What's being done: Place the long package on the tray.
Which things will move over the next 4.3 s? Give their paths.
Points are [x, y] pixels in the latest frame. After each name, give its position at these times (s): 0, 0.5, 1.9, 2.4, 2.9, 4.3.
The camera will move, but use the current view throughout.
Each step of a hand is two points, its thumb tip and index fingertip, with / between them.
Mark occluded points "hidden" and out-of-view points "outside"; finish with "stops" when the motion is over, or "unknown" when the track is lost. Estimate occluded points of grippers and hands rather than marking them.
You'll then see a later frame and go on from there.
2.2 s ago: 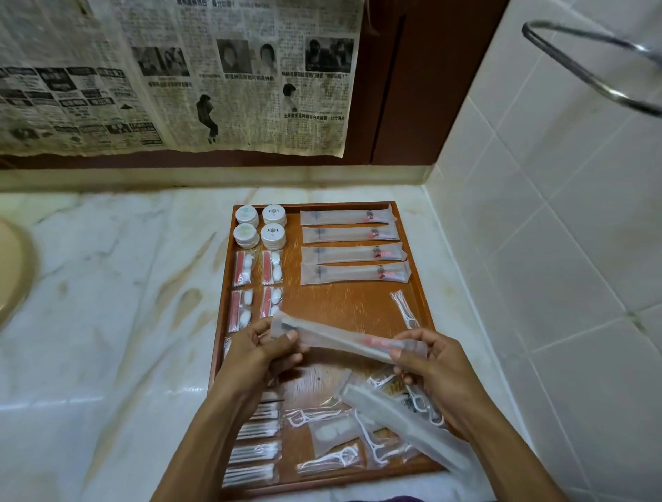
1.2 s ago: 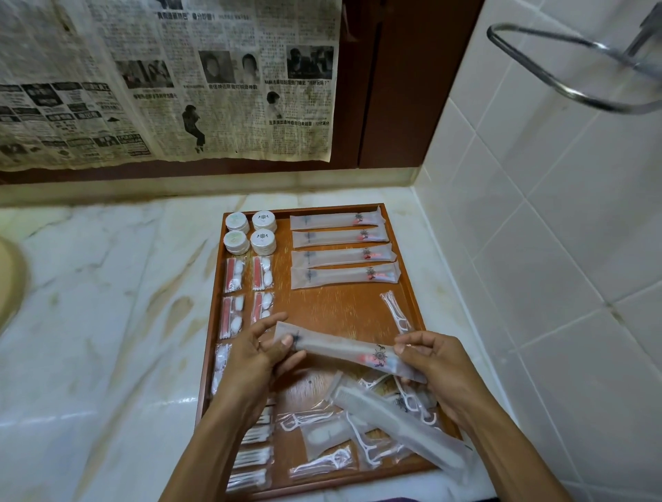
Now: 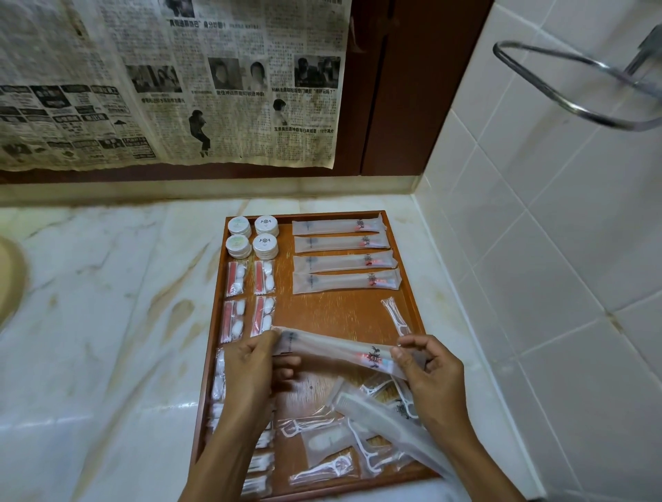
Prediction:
long frosted toothbrush package: [346, 351] [352, 340] [358, 352] [356, 343] [356, 348] [344, 337]
left hand: [277, 328]/[291, 342] [291, 333]/[296, 337] [305, 349]/[303, 338] [309, 341]/[309, 338] [310, 342]/[308, 337] [295, 336]/[293, 324]
right hand: [392, 353]/[394, 345] [405, 328]/[396, 329] [374, 356]/[367, 358] [367, 363]/[373, 349] [356, 357]/[361, 348] [400, 327]/[388, 329]

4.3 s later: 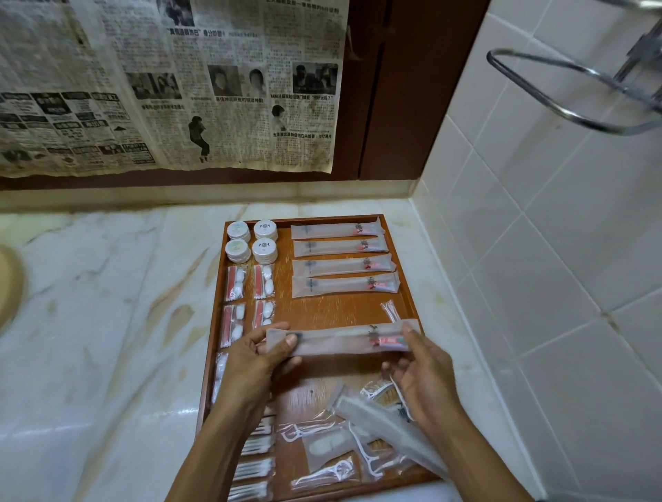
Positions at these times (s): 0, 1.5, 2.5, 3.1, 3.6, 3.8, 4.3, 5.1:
long frosted toothbrush package: [343, 340] [352, 329] [351, 308] stops
frosted white comb package: [398, 431] [398, 431] [398, 431] [398, 431] [390, 430] [387, 418] [388, 425] [393, 426]
bunch of clear floss pick packets: [354, 439] [354, 439] [354, 439] [354, 439] [371, 442] [371, 435] [379, 443] [382, 448]
left hand: [295, 340]/[293, 327] [298, 329]/[302, 328] [299, 300]/[298, 303] [337, 368]/[332, 354] [354, 457]/[360, 371] [370, 455]/[363, 370] [367, 468]/[361, 389] [340, 467]/[354, 440]
right hand: [400, 329]/[388, 332] [409, 320]/[407, 323] [397, 297]/[404, 292] [386, 378]/[382, 364] [391, 448]/[366, 381] [387, 440]/[368, 387] [400, 446]/[374, 392] [403, 438]/[384, 415]

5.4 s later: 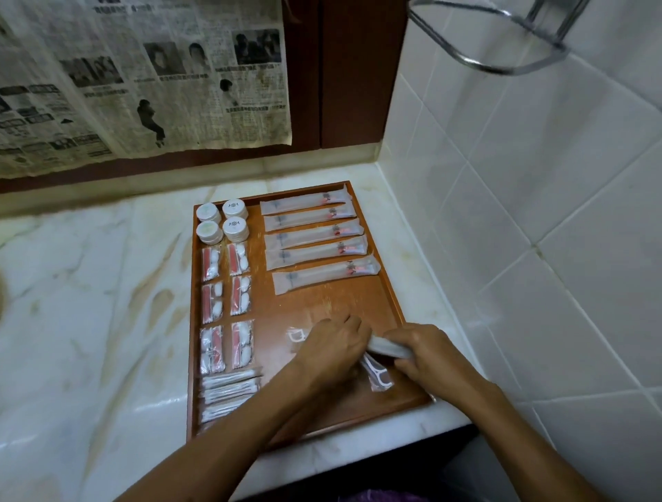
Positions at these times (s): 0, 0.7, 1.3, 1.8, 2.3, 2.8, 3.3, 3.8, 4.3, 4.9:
frosted white comb package: [387, 347] [434, 312] [452, 297] [365, 322] [317, 336] [307, 343] [318, 342] [328, 320] [333, 302] [333, 297]
bunch of clear floss pick packets: [372, 362] [427, 328] [428, 351] stops
left hand: [348, 361]/[355, 346] [392, 289]/[422, 267] [407, 302]/[409, 307] [342, 306]/[330, 302] [276, 356]/[275, 358] [311, 387]/[317, 376] [332, 377]/[332, 381] [280, 310]/[281, 310] [300, 302]/[279, 301] [302, 297]/[284, 309]
right hand: [395, 358]/[382, 344] [442, 370]/[454, 337] [474, 327]/[475, 313] [402, 324]/[391, 317] [365, 323]/[362, 321] [326, 332]/[313, 321] [327, 340]/[323, 322] [372, 323]/[367, 310] [380, 281]/[376, 280] [383, 277]/[379, 278]

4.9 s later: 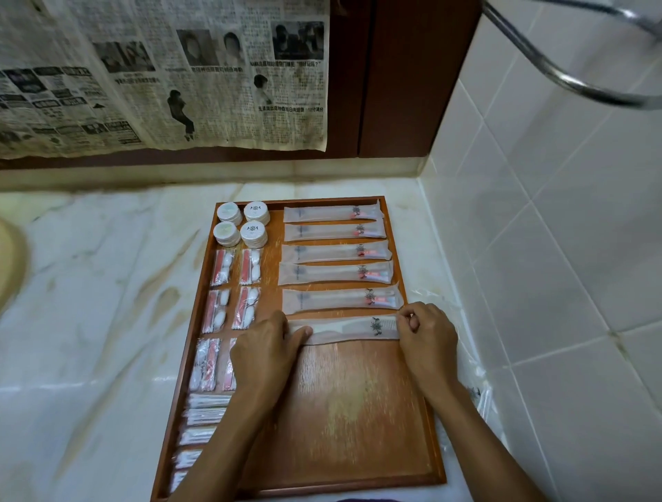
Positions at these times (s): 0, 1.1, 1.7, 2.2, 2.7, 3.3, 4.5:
frosted white comb package: hidden [449, 334] [431, 310] [366, 336] [357, 348] [338, 368] [346, 374]
left hand: [307, 324]/[285, 336] [369, 345]/[365, 349] [380, 296]/[394, 301] [328, 332]/[329, 320] [300, 334]/[297, 353] [278, 337]/[279, 357] [303, 356]/[288, 373]
right hand: [403, 316]/[399, 317] [454, 352]/[455, 348] [427, 321]/[432, 321] [416, 347]/[411, 329] [422, 333]/[413, 334] [400, 344]/[397, 346] [404, 350]/[403, 347]

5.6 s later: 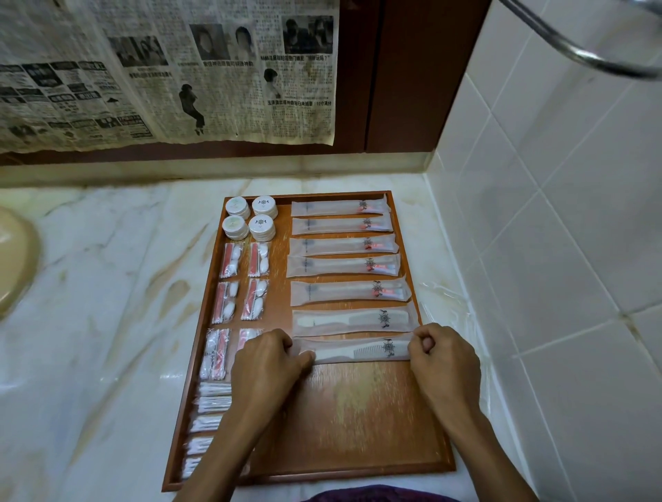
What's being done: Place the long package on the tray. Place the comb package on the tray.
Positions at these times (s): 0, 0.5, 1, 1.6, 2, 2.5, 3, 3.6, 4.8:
wrapped white floss pick: hidden hidden hidden hidden hidden [425, 337] [382, 395] [325, 402] [328, 390]
wrapped white floss pick: hidden hidden hidden hidden [473, 378] [469, 381] [441, 421] [391, 393] [396, 395]
left hand: [313, 345]/[293, 347] [320, 329]/[314, 321] [402, 313]/[401, 309] [452, 322]/[471, 305] [484, 346]/[475, 322] [438, 350]/[429, 346] [376, 396]/[371, 386] [325, 397]/[322, 396] [316, 395]/[316, 401]
right hand: [418, 337]/[414, 340] [458, 334]/[456, 328] [453, 345]/[456, 350] [489, 376]/[474, 373] [485, 388]/[476, 372] [483, 408]/[478, 408] [469, 435]/[468, 432] [415, 408]/[405, 397] [395, 390]/[394, 369]

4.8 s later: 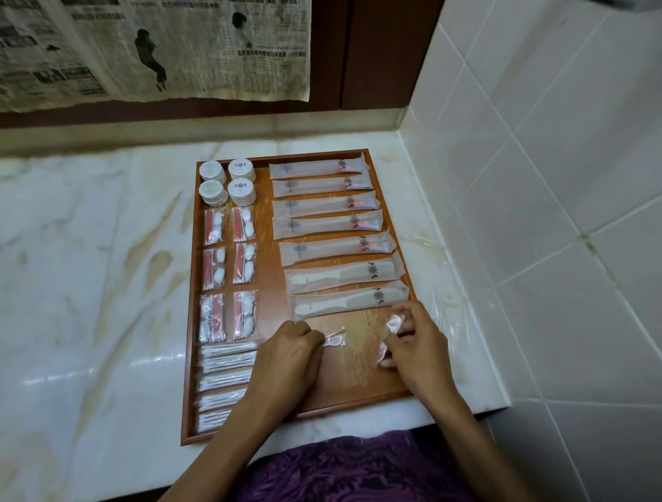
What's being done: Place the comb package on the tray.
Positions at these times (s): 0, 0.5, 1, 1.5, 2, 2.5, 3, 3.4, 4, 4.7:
wrapped white floss pick: [328, 338] [329, 338] [330, 337] [329, 334] [329, 330] stops
wrapped white floss pick: [391, 334] [375, 343] [370, 356] [372, 329] [374, 324] [380, 322] stops
left hand: [318, 343]/[317, 350] [316, 348]/[315, 356] [317, 356]/[319, 353] [321, 363]/[318, 355] [333, 364]/[328, 341] [332, 357]/[327, 339] [332, 361]/[326, 334] [332, 360]/[328, 334] [335, 348]/[329, 344] [414, 243]/[415, 240]
right hand: [389, 330]/[387, 311] [397, 358]/[391, 344] [386, 375]/[378, 361] [370, 361]/[372, 337] [364, 359]/[384, 334] [374, 361]/[389, 332] [373, 364]/[391, 332] [374, 365]/[392, 330] [378, 354]/[391, 325] [431, 309]/[440, 303]

